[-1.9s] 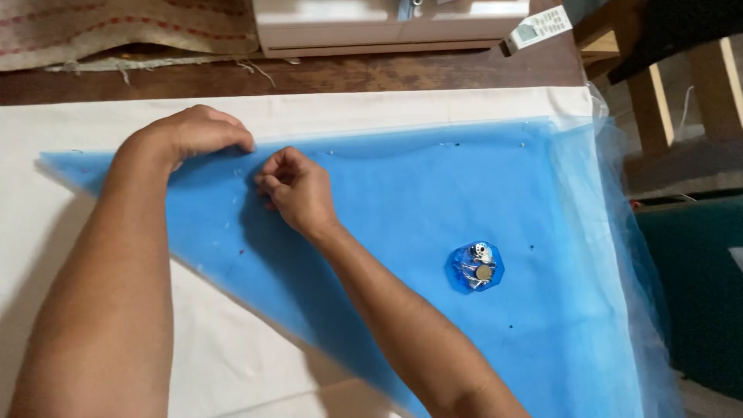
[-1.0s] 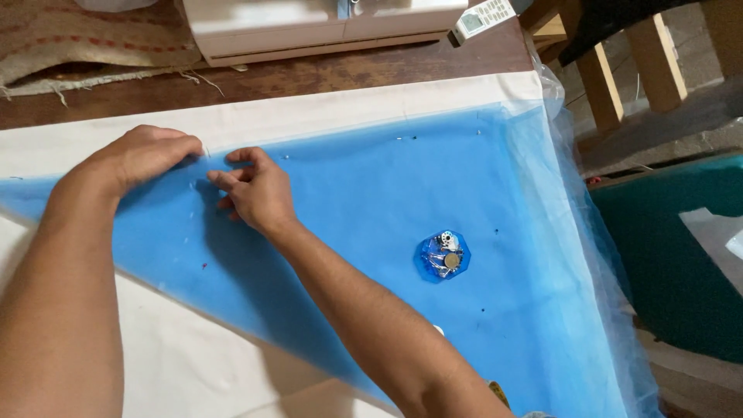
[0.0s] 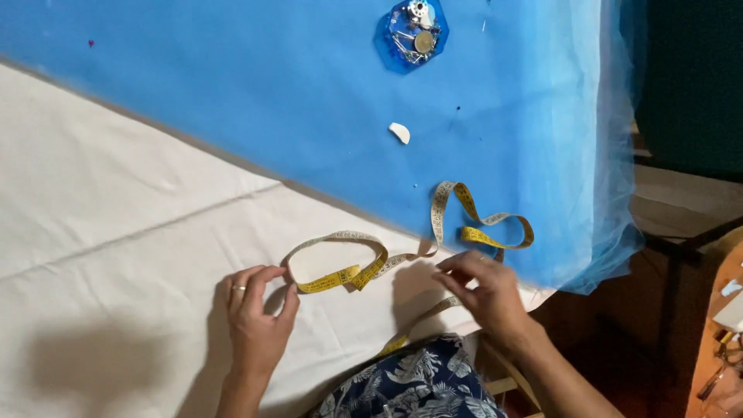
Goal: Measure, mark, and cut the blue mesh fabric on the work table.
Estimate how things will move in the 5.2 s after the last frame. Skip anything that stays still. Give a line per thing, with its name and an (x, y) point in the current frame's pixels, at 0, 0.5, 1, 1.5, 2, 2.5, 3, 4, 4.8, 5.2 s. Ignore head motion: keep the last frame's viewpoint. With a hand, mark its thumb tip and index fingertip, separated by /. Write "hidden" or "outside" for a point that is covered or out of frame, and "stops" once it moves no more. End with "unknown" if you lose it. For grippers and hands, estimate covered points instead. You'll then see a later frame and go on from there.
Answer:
yellow and white measuring tape: (395, 261) (395, 260) (441, 270) (531, 282) (475, 212) (453, 198) (396, 158) outside outside outside
white tailor's chalk: (399, 132) (399, 132) (399, 132) (399, 132) (399, 132) (390, 113) hidden hidden hidden hidden
left hand: (292, 286)/(280, 273) (331, 291)/(335, 280) (454, 348)/(429, 351) (476, 312)/(459, 309) (413, 308)/(417, 272) (344, 251)/(360, 209) (368, 168)/(357, 103) outside outside outside
right hand: (436, 280)/(437, 274) (363, 307)/(352, 299) (481, 368)/(486, 364) (687, 313)/(665, 305) (528, 136)/(522, 122) (392, 118)/(394, 102) (383, 115)/(390, 150) outside outside outside

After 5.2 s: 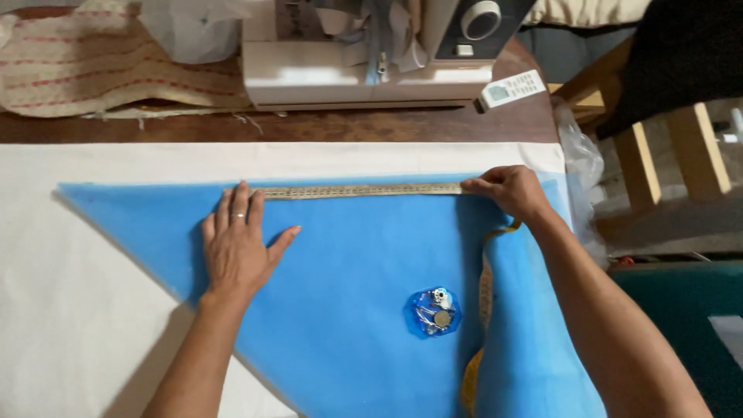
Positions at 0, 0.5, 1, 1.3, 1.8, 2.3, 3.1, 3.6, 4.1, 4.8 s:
white tailor's chalk: hidden hidden hidden hidden hidden hidden (531, 167) (494, 184) (498, 183) (492, 173)
left hand: (297, 233)/(259, 194) (292, 229)/(261, 196) (314, 204)/(272, 173) (490, 225)/(481, 195) (491, 232)/(471, 198) (498, 238)/(479, 196) (494, 240)/(487, 194) (500, 237)/(490, 191) (499, 238)/(489, 191) (492, 230)/(471, 206)
right hand: (464, 182)/(472, 184) (474, 184)/(490, 184) (471, 188)/(495, 193) (473, 186)/(491, 192) (501, 187)/(507, 186) (501, 188)/(506, 186) (531, 171)/(530, 159) (501, 185)/(500, 183) (500, 186)/(496, 180) (495, 180)/(495, 174)

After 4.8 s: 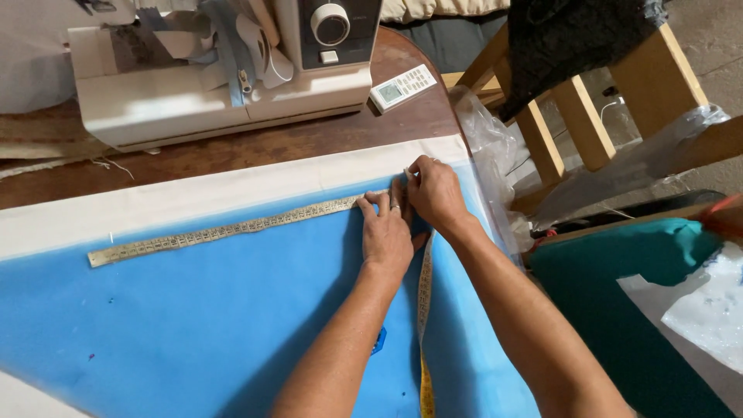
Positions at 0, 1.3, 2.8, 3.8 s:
yellow and white measuring tape: (331, 207) (334, 207) (333, 207) (350, 207)
left hand: (415, 231)/(393, 209) (429, 237)/(407, 190) (428, 235)/(407, 189) (122, 276)/(94, 265)
right hand: (416, 178)/(414, 173) (427, 203)/(423, 192) (438, 200)/(434, 192) (451, 191)/(454, 185)

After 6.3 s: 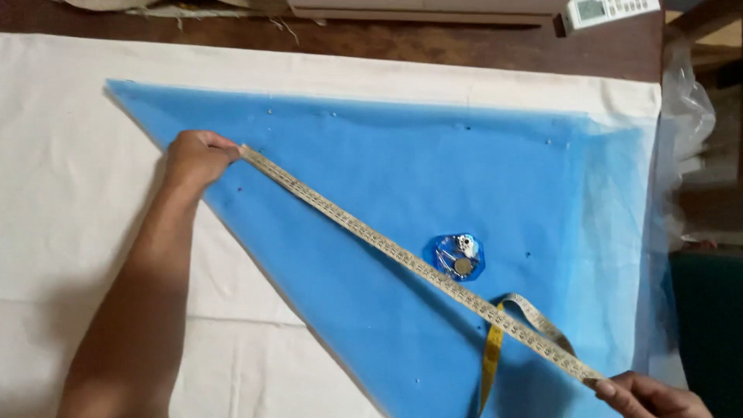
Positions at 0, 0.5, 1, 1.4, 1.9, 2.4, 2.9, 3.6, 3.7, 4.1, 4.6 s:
yellow and white measuring tape: (447, 284) (474, 308) (487, 306) (427, 265) (414, 252) (417, 260) (420, 252) (421, 256) (423, 255) (415, 253) (411, 248)
blue octagonal pin dish: (457, 257) (457, 257) (457, 257) (457, 257) (441, 179) (436, 153) stops
left hand: (241, 152)/(238, 151) (234, 151)/(230, 149) (228, 148)/(227, 144) (228, 147)/(227, 144) (228, 149)/(231, 143) (225, 148)/(226, 144) (228, 149)/(226, 145) (236, 147)/(232, 144) (235, 147)/(230, 142) (229, 145)/(225, 144) (219, 140)/(221, 147)
right hand: (603, 394)/(599, 402) outside outside (563, 313)/(578, 291) (460, 177)/(468, 170) (516, 340)/(525, 326) (538, 322)/(538, 324) (536, 326)/(541, 334) (537, 328)/(540, 333) (539, 329)/(552, 334) (538, 326)/(554, 330)

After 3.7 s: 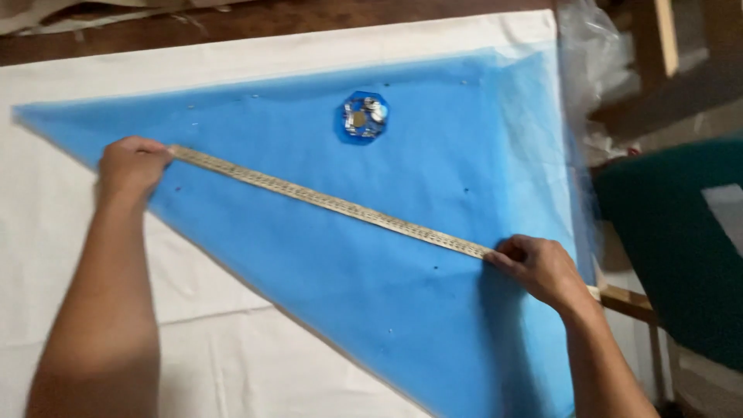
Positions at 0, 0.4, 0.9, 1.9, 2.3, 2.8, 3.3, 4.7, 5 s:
yellow and white measuring tape: (377, 218) (369, 217) (366, 215) (365, 215) (369, 212) (368, 212) (360, 210) stops
left hand: (174, 154)/(168, 151) (167, 153)/(162, 153) (157, 151)/(161, 158) (159, 150)/(163, 157) (401, 256)/(405, 244) (465, 292)/(464, 248) (478, 295)/(463, 251) stops
right hand: (490, 258)/(495, 263) (493, 259)/(506, 261) (492, 257)/(507, 257) (475, 255)/(470, 253) (470, 254)/(471, 250) (489, 259)/(485, 247) (476, 245)/(475, 232) (467, 232)/(468, 237) (472, 231)/(471, 232)

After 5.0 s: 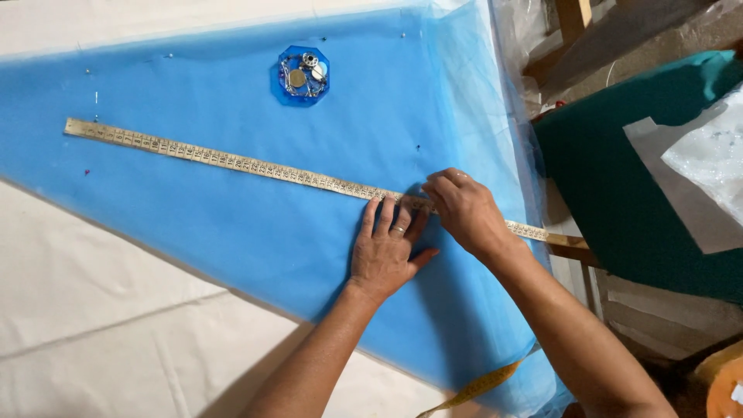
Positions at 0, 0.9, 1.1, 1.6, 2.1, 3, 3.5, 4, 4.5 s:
yellow and white measuring tape: (311, 179) (311, 177) (311, 176) (312, 178) (306, 182) (339, 137) (329, 13) (311, 34) (307, 35)
left hand: (438, 249)/(424, 208) (447, 271)/(425, 214) (447, 270)/(425, 212) (444, 269)/(424, 212) (391, 210)/(385, 185) (67, 93)/(67, 95) (80, 73)/(75, 79) (81, 81)/(67, 89) (74, 86)/(62, 87)
right hand: (430, 189)/(430, 191) (420, 215)/(422, 216) (420, 215)/(422, 214) (421, 216)/(423, 216) (449, 181)/(458, 188) (483, 155)/(480, 145) outside (440, 19)/(450, 24) (437, 15)/(445, 19)

